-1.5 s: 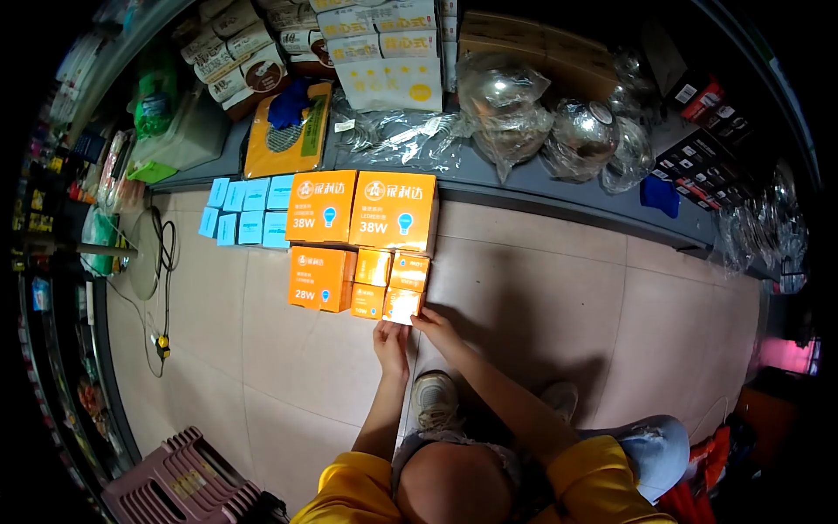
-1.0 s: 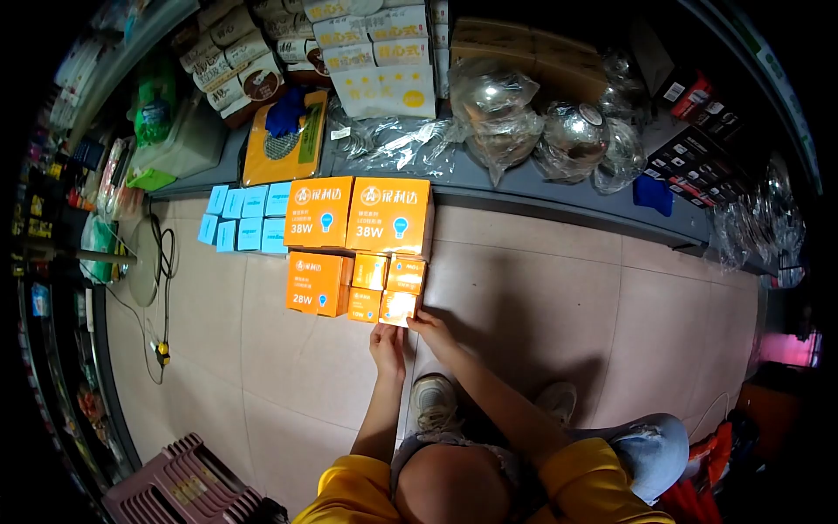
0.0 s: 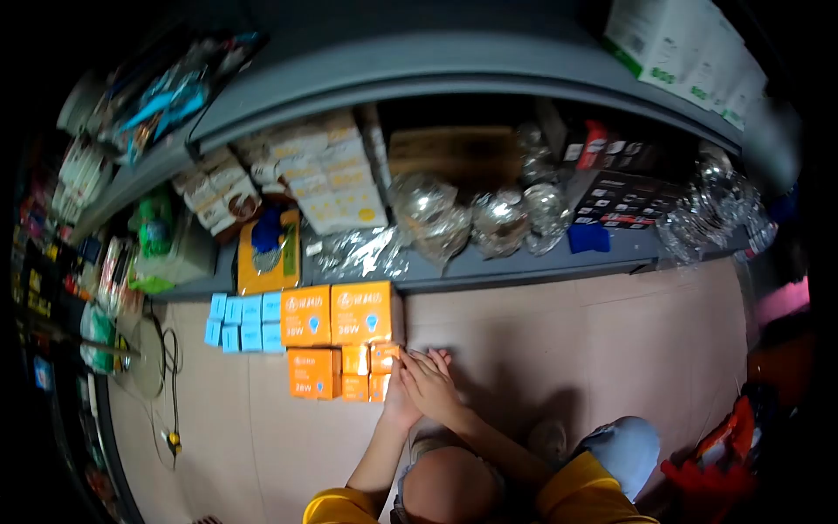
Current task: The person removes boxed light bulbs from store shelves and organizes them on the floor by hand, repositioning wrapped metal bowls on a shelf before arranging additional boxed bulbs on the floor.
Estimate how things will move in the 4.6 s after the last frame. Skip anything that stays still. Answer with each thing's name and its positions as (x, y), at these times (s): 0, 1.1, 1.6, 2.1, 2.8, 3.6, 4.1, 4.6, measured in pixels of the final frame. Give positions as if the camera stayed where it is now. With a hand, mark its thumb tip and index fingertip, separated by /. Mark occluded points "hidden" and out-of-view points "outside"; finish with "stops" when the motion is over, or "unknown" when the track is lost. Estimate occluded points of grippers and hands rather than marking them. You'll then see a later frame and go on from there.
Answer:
white light bulb box with green logo: (651, 35) (651, 35) (651, 35) (651, 35) (653, 24) (711, 23) (754, 118) (713, 192)
left hand: (405, 363)/(440, 359) (748, 205)/(721, 192) (737, 108)/(711, 87) (701, 35)/outside (690, 33)/outside (744, 80)/outside (767, 187)/(722, 78) (717, 252)/(687, 161)
right hand: (405, 375)/(404, 354) (725, 187)/(718, 170) (748, 133)/(741, 114) (733, 78)/(732, 58) (718, 63)/(713, 45) unknown

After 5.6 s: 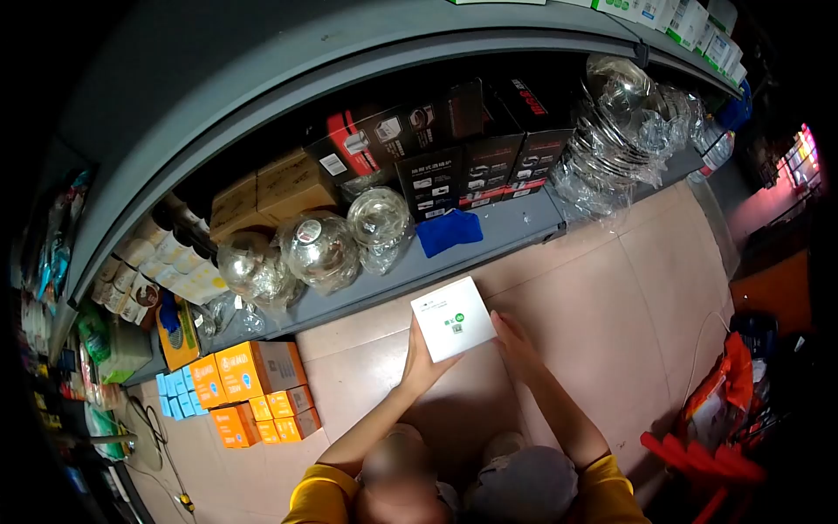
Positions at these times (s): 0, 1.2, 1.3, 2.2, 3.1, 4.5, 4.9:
white light bulb box with green logo: (453, 321) (441, 305) stops
left hand: (461, 352)/(433, 311) (448, 336)/(409, 299) (445, 339)/(403, 306) (409, 323)/(380, 285) outside unknown
right hand: (495, 315)/(484, 318) (482, 296)/(471, 297) (487, 296)/(477, 297) (559, 241)/(535, 265) outside unknown

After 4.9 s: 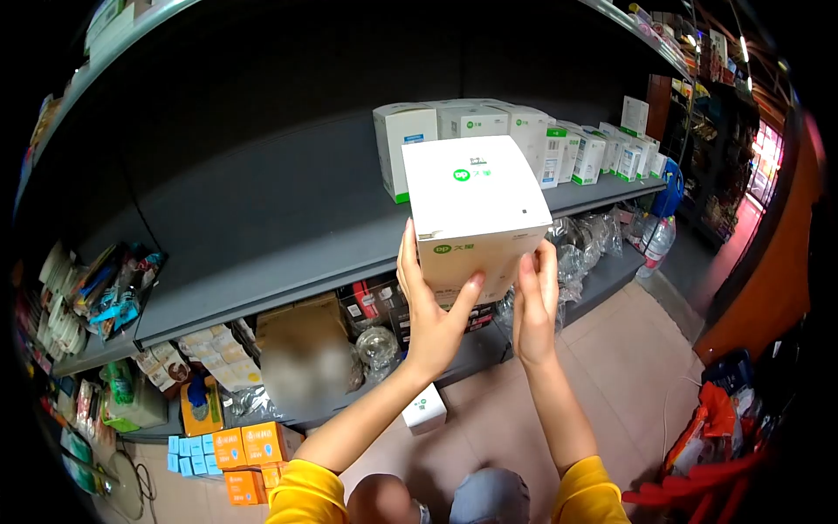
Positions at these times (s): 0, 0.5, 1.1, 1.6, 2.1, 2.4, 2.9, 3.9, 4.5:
white light bulb box with green logo: (475, 216) (475, 278) (488, 357) (460, 422) (440, 444) (437, 446) (472, 421) (457, 395) (453, 389)
left hand: (478, 279)/(412, 229) (477, 334)/(418, 289) (489, 409)/(453, 366) (458, 467)/(435, 429) (442, 481)/(423, 456) (438, 478)/(419, 456) (468, 460)/(450, 429) (466, 427)/(443, 402) (464, 423)/(442, 417)
right hand: (523, 257)/(521, 233) (534, 308)/(517, 284) (532, 370)/(518, 360) (493, 429)/(487, 421) (468, 441)/(461, 439) (463, 442)/(456, 440) (499, 417)/(489, 416) (481, 392)/(474, 395) (477, 382)/(468, 390)

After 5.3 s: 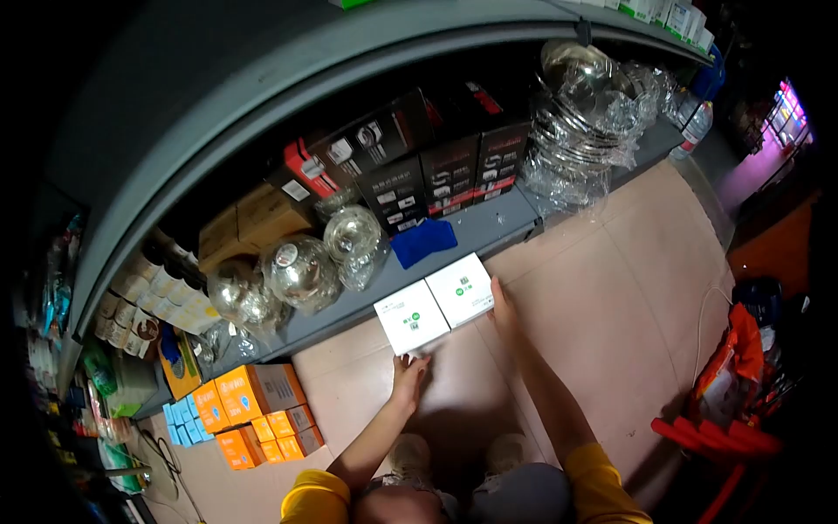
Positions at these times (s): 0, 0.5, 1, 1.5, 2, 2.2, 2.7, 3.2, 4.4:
left hand: (427, 358)/(402, 346) (358, 341)/(344, 325) outside outside outside outside outside outside unknown
right hand: (494, 278)/(484, 284) (547, 240)/(539, 230) outside outside outside outside outside outside unknown

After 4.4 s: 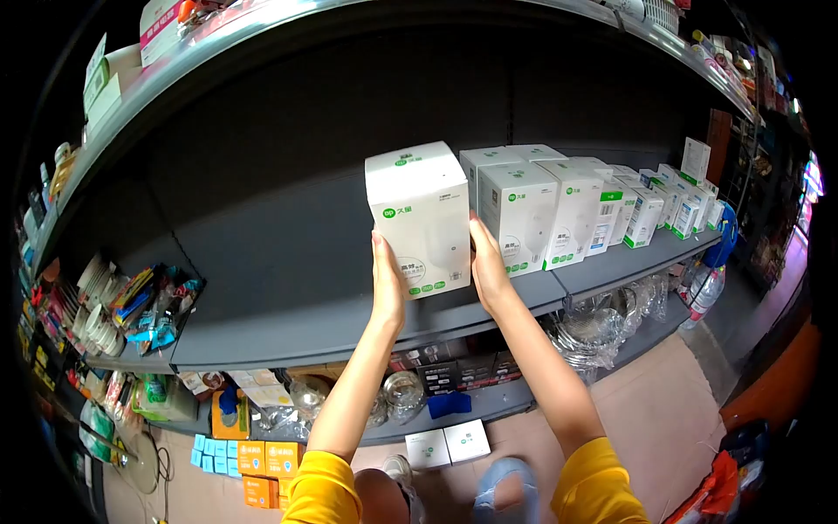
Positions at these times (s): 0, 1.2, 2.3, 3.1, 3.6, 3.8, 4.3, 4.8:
white light bulb box with green logo: (420, 220) (434, 378) (456, 472) (435, 491) stops
left hand: (373, 235)/(385, 222) (386, 430)/(394, 401) (424, 503)/(420, 474) (410, 493)/(412, 487) (411, 482)/(415, 477) stops
right hand: (475, 215)/(456, 208) (485, 407)/(473, 380) (484, 478)/(477, 466) (456, 493)/(450, 484) (459, 483)/(453, 476) stops

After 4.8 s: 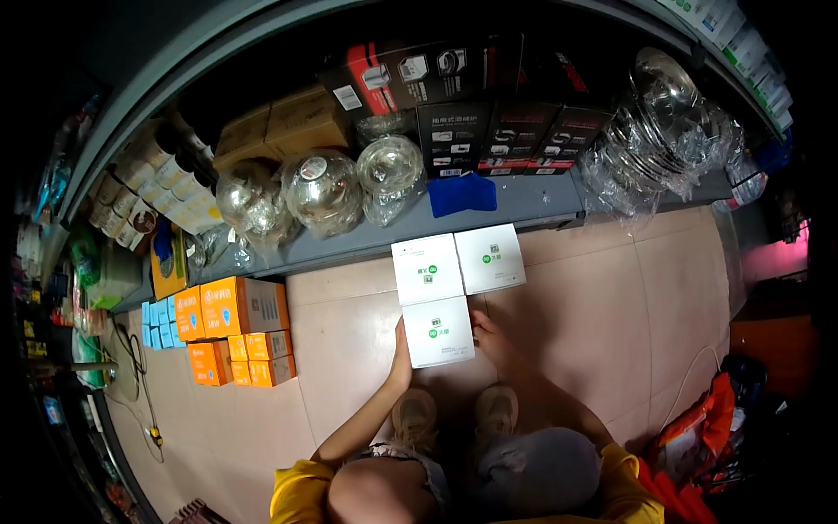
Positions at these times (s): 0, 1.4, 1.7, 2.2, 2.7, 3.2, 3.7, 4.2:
left hand: (400, 324)/(415, 314) (368, 233)/(390, 213) (575, 134)/(585, 81) unknown
right hand: (471, 327)/(461, 311) (489, 162)/(489, 223) (734, 91)/(702, 96) unknown

